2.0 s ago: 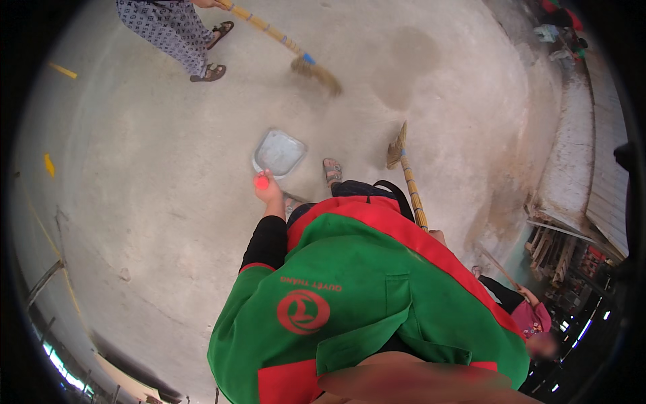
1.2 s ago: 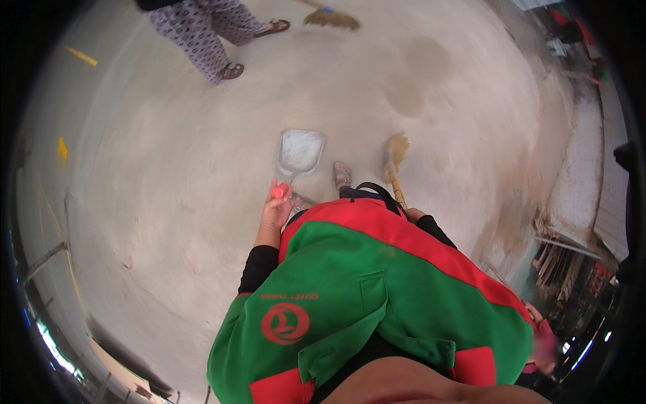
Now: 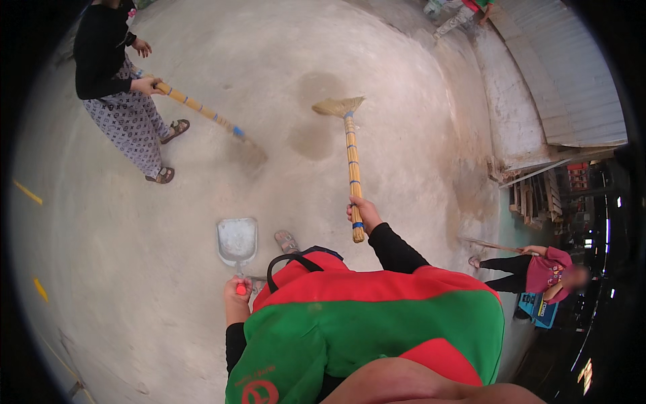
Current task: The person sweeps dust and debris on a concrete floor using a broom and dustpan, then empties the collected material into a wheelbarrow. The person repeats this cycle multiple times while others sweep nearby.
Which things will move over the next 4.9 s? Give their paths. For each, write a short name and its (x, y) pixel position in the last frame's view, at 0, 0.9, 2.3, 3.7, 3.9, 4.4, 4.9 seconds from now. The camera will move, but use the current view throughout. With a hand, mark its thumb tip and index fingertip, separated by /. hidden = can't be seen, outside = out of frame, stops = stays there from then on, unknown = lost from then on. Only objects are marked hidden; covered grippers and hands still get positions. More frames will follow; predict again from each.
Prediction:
straw broom with yellow handle: (352, 154) (321, 167) (288, 237) (320, 221) (317, 200) (310, 254) (266, 189)
gray dustpan with red-tipped long handle: (237, 242) (241, 243) (246, 264) (257, 272) (259, 274) (251, 277) (256, 267)
left hand: (241, 280)/(236, 274) (255, 285)/(242, 279) (274, 285)/(260, 280) (286, 287)/(269, 280) (286, 291)/(269, 284) (286, 292)/(269, 285) (288, 296)/(272, 290)
right hand: (351, 200)/(351, 206) (332, 198)/(337, 200) (340, 253)/(340, 248) (384, 242)/(379, 233) (353, 231)/(353, 228) (378, 256)/(368, 248) (299, 204)/(299, 201)

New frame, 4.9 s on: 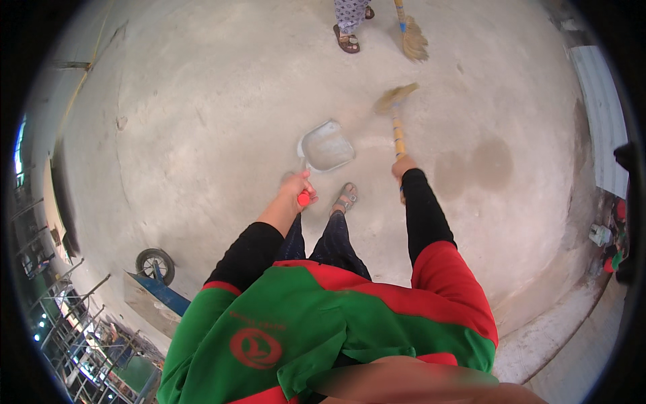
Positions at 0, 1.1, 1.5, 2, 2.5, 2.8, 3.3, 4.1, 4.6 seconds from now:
straw broom with yellow handle: (398, 129) (359, 150) (373, 178) (397, 131) (323, 178) (369, 141) (365, 116) (440, 31) (445, 45)
gray dustpan with red-tipped long handle: (326, 147) (318, 149) (313, 150) (306, 143) (302, 143) (319, 133) (343, 75) (369, 38) (372, 25)
left hand: (311, 191)/(308, 174) (312, 192)/(308, 176) (294, 186)/(293, 170) (278, 180)/(277, 164) (295, 171)/(294, 157) (307, 154)/(307, 141) (334, 91)/(333, 86) (327, 71)/(304, 71) (349, 47)/(321, 47)
right hand: (398, 167)/(400, 166) (378, 193)/(384, 186) (405, 261)/(411, 251) (385, 161)/(390, 160) (343, 242)/(348, 222) (359, 195)/(369, 188) (378, 166)/(380, 158) (446, 52)/(443, 58) (454, 66)/(452, 72)

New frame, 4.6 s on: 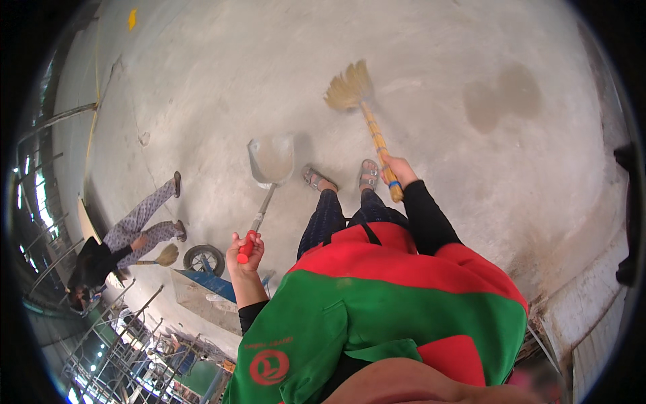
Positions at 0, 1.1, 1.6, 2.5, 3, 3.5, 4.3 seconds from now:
straw broom with yellow handle: (371, 123) (342, 137) (335, 140) (356, 121) (332, 136) (296, 180) (293, 186)
gray dustpan with red-tipped long handle: (272, 162) (266, 150) (270, 152) (265, 157) (264, 156) (256, 160) (254, 166)
left hand: (245, 241)/(233, 233) (229, 208)/(224, 199) (234, 203)/(230, 193) (253, 195)/(254, 182) (256, 195)/(256, 178) (258, 192)/(258, 176) (264, 187)/(264, 174)
right hand: (382, 155)/(381, 163) (355, 175)/(354, 182) (365, 195)/(370, 196) (373, 190)/(377, 183) (346, 207)/(353, 194) (357, 262)/(362, 230) (343, 239)/(345, 226)

